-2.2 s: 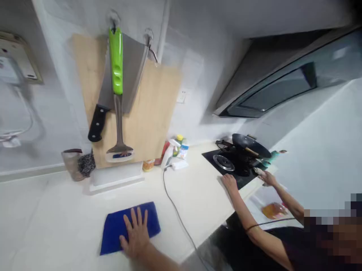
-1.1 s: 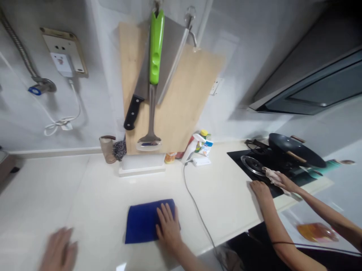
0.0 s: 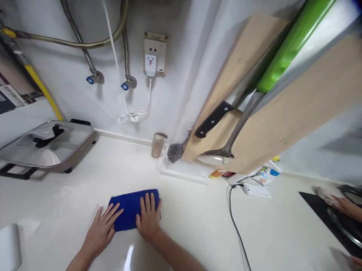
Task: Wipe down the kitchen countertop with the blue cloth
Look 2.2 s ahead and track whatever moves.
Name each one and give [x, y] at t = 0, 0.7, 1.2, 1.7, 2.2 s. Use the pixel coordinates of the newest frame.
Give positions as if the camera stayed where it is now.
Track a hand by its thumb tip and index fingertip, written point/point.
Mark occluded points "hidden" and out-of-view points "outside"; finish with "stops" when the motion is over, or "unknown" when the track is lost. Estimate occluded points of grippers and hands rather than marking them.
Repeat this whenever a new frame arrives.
blue cloth: [134, 209] [127, 210] [122, 219] [122, 180] [115, 173]
left hand: [111, 223]/[124, 210] [137, 213]/[138, 199] [134, 224]/[138, 210] [133, 184]/[133, 174] [125, 175]/[122, 166]
right hand: [136, 215]/[142, 198] [174, 240]/[170, 226] [173, 239]/[169, 226] unknown

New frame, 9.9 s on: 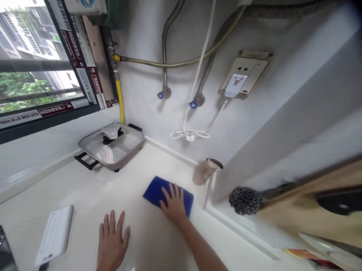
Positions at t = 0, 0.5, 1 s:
blue cloth: [169, 196] [165, 163] [141, 178]
right hand: [159, 201]/[163, 187] [157, 162]/[162, 156] [129, 182]/[134, 171]

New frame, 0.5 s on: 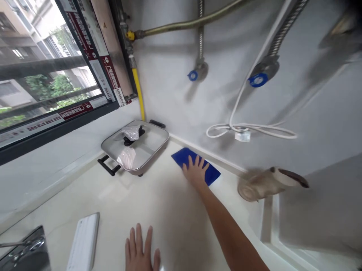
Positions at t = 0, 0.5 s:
blue cloth: [196, 166] [168, 184]
right hand: [185, 164]/[191, 156] [154, 188]/[159, 175]

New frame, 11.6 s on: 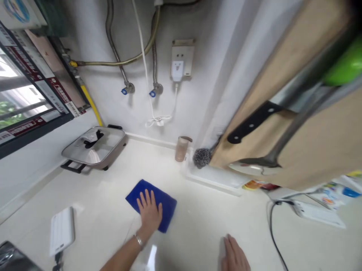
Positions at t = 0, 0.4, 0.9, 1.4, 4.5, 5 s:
blue cloth: [152, 205] [168, 218] [210, 255] [207, 247] [249, 230] outside
left hand: [158, 204]/[152, 192] [160, 213]/[163, 201] [171, 243]/[182, 236] [137, 199]/[133, 189] unknown
right hand: [227, 257]/[226, 239] [177, 244]/[178, 230] outside/[210, 259] [197, 255]/[193, 234] [234, 220]/[245, 213] outside/[231, 262]

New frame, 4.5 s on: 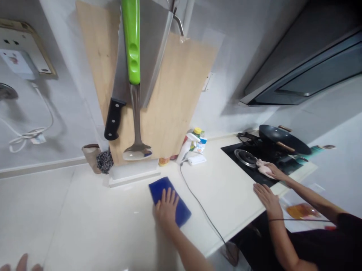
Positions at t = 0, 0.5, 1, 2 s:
blue cloth: [169, 201] [167, 248] [195, 232] outside
right hand: [159, 201]/[165, 190] [164, 266]/[159, 240] [189, 235]/[185, 218] outside

